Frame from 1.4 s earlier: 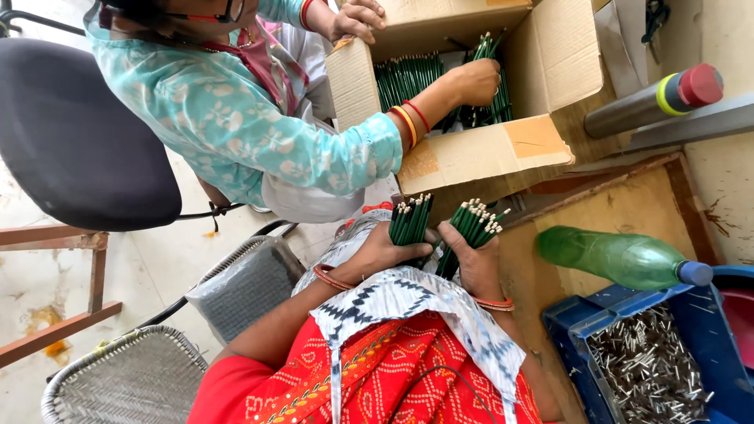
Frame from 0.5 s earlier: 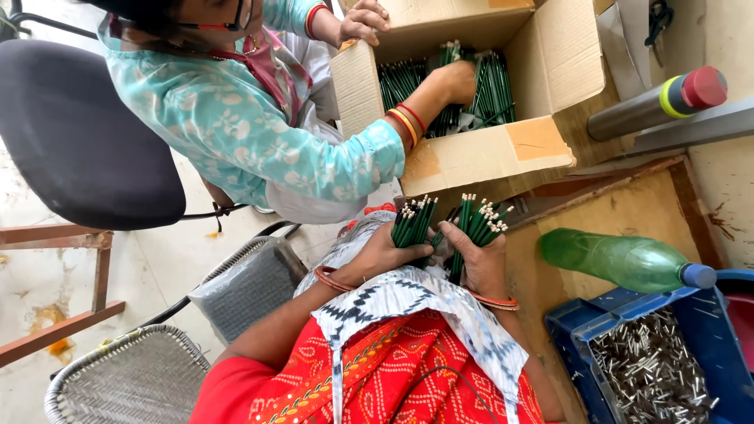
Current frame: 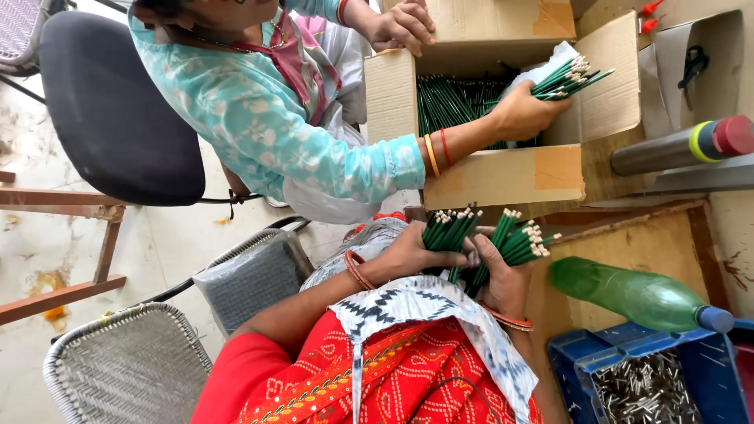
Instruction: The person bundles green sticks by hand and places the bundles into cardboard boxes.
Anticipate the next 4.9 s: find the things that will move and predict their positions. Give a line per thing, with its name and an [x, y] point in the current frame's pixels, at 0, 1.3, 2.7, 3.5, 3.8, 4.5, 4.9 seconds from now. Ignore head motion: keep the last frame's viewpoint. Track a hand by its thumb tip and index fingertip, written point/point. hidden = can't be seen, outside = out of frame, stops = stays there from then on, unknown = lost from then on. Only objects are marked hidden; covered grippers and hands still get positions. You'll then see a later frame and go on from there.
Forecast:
bundle of green sticks: [509, 247] [498, 238] [516, 239] [510, 231] [491, 272] [508, 243] [506, 243]
bundle of green sticks: [445, 236] [449, 233] [444, 231] [457, 235] [456, 216] [458, 238] [445, 229]
left hand: [464, 264]/[469, 257] [466, 261]/[471, 248] [459, 259]/[464, 251] [471, 263]/[476, 253] [475, 240]/[477, 231] [467, 266]/[468, 265] [460, 255]/[459, 248]
right hand: [480, 239]/[482, 231] [479, 235]/[478, 231] [492, 237]/[494, 225] [487, 229]/[487, 232] [465, 276]/[473, 252] [482, 243]/[487, 233] [481, 241]/[487, 232]

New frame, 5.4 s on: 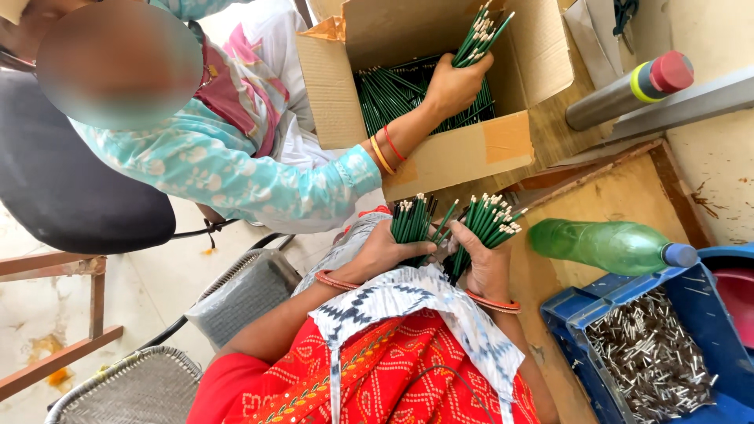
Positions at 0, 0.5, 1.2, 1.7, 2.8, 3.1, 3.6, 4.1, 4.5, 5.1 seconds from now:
bundle of green sticks: [483, 228] [476, 243] [485, 231] [494, 227] [485, 236] [475, 230] [469, 231] [473, 231] [484, 230] [467, 226]
bundle of green sticks: [410, 226] [409, 213] [419, 228] [419, 231] [424, 236] [421, 232] [412, 231] [411, 230] [415, 229] [398, 214]
left hand: [431, 250]/[435, 243] [431, 231]/[436, 223] [436, 249]/[439, 246] [438, 257]/[446, 244] [439, 262]/[453, 240] [434, 256]/[439, 244] [431, 254]/[431, 241] [430, 254]/[434, 237] [428, 255]/[430, 244] [422, 228]/[426, 216]
right hand: [456, 227]/[456, 222] [444, 247]/[452, 232] [464, 231]/[466, 225] [466, 226]/[473, 224] [459, 245]/[464, 227] [441, 241]/[451, 221] [439, 238]/[445, 220] [445, 234]/[455, 219] [456, 232]/[459, 220] [439, 230]/[443, 220]

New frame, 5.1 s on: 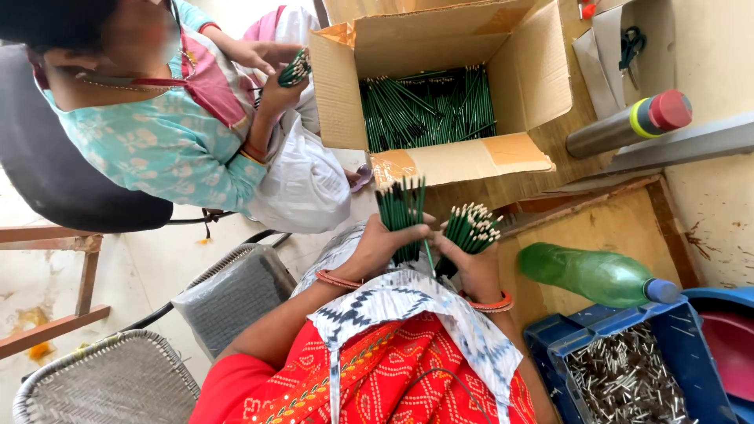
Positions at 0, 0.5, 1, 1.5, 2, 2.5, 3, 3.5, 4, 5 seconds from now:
bundle of green sticks: [469, 233] [469, 230] [454, 228] [443, 215] [395, 263] [330, 266] [291, 255] [388, 221] outside outside
bundle of green sticks: [402, 216] [413, 231] [402, 234] [390, 236] [353, 215] [316, 207] [287, 208] [297, 200] [306, 210] [314, 209]
left hand: [425, 231]/[429, 220] [430, 258]/[430, 253] [419, 260]/[418, 255] [412, 257]/[421, 247] [382, 226]/[392, 218] [339, 213]/[362, 217] [307, 213]/[331, 215] [318, 208]/[340, 205] [334, 216]/[347, 212] [340, 208]/[351, 205]
right hand: [441, 235]/[446, 225] [441, 238]/[450, 224] [426, 237]/[431, 227] [418, 224]/[425, 215] [384, 268]/[381, 239] [337, 255]/[320, 241] [295, 249]/[279, 230] [366, 229]/[369, 223] outside outside

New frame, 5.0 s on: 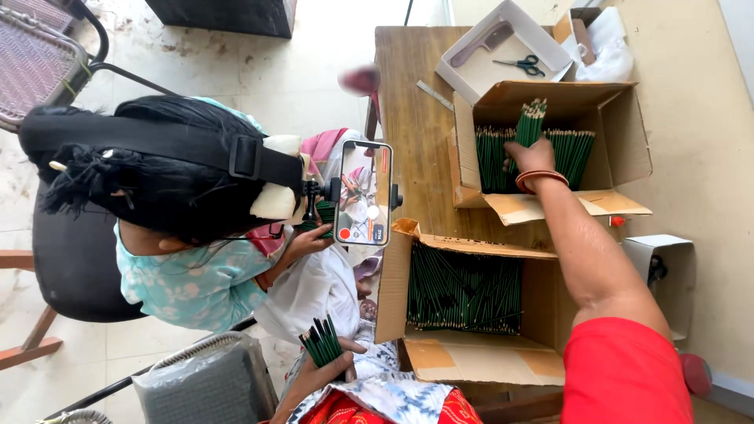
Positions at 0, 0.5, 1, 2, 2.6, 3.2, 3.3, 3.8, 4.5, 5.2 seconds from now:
bundle of green sticks: [528, 132] [497, 151] hidden hidden hidden hidden hidden hidden hidden hidden
bundle of green sticks: [323, 346] [326, 341] [341, 344] [335, 373] [334, 374] [333, 373] [333, 372] [336, 364] [323, 370] [325, 367]
small bunch of green sticks: hidden hidden hidden [369, 386] [376, 384] [362, 380] [363, 378] [373, 369] [345, 380] [350, 378]
left hand: [350, 355]/[360, 350] [349, 355]/[357, 341] [357, 369]/[369, 359] [347, 406]/[357, 397] [341, 400]/[357, 386] [341, 404]/[353, 391] [342, 402]/[352, 390] [339, 395]/[354, 372] [331, 400]/[346, 372] [330, 399]/[344, 363]
right hand: [510, 141]/[518, 138] [486, 159]/[510, 155] [401, 378]/[394, 356] [345, 386]/[347, 378] [357, 383]/[351, 367] [335, 380]/[342, 360] [333, 376]/[339, 365] [366, 377]/[356, 375] [317, 384]/[320, 356] [322, 382]/[325, 367]

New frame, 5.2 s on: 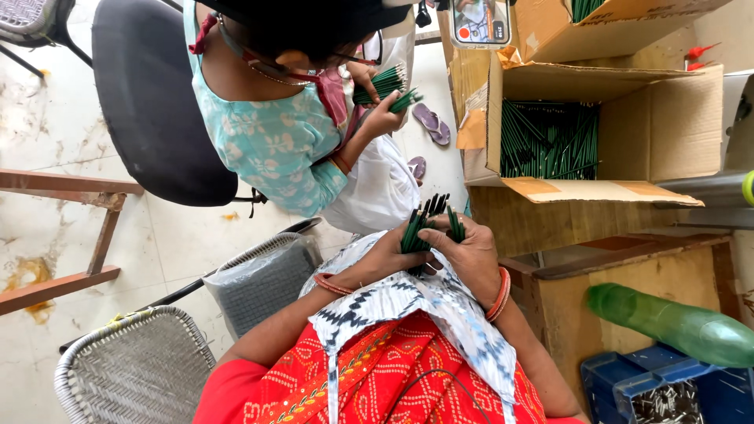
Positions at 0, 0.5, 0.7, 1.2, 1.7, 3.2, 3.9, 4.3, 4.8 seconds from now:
small bunch of green sticks: [455, 227] [498, 221] [484, 220] [460, 217] [460, 224] [455, 221] [476, 224] [477, 221] [454, 224]
left hand: [429, 256]/[436, 226] [431, 254]/[441, 226] [431, 248]/[440, 235] [428, 255]/[437, 216] [428, 247]/[434, 210] [423, 250]/[425, 198] [429, 250]/[438, 223] [429, 250]/[439, 226] [429, 257]/[436, 216]
right hand: [427, 234]/[426, 223] [498, 199]/[483, 202] [472, 205]/[457, 213] [437, 214]/[440, 211] [433, 223]/[434, 220] [428, 221]/[427, 210] [469, 209]/[464, 211] [458, 204]/[455, 207] [434, 222]/[431, 218]

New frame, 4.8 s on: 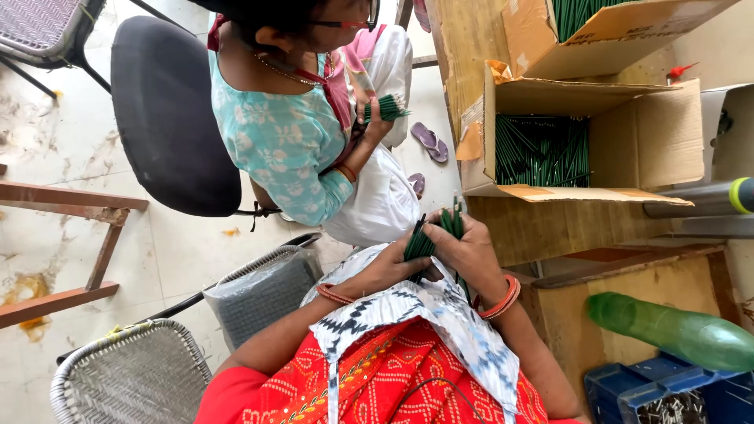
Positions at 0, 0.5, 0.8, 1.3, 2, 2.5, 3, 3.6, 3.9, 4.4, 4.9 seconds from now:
bundle of green sticks: [419, 243] [423, 238] [421, 232] [435, 264] [493, 244] [577, 220] outside [612, 5] [588, 30] hidden hidden
small bunch of green sticks: [452, 228] [490, 238] [471, 247] hidden hidden hidden hidden hidden hidden hidden hidden
left hand: [428, 262]/[436, 223] [433, 256]/[444, 248] [434, 247]/[440, 243] [435, 278]/[440, 275] [523, 227]/[531, 225] [513, 177]/[533, 158] [408, 211]/[416, 204] [393, 237]/[400, 230] [399, 226]/[402, 220] [511, 132]/[510, 124] [516, 117]/[525, 102]
right hand: [433, 227]/[430, 223] [482, 221]/[472, 225] [465, 239]/[452, 240] [454, 263]/[447, 247] [458, 258]/[458, 249] [550, 232]/[541, 231] outside [592, 17]/[622, 15] [566, 37]/[599, 32] [564, 97]/[565, 97] [552, 161]/[568, 165]

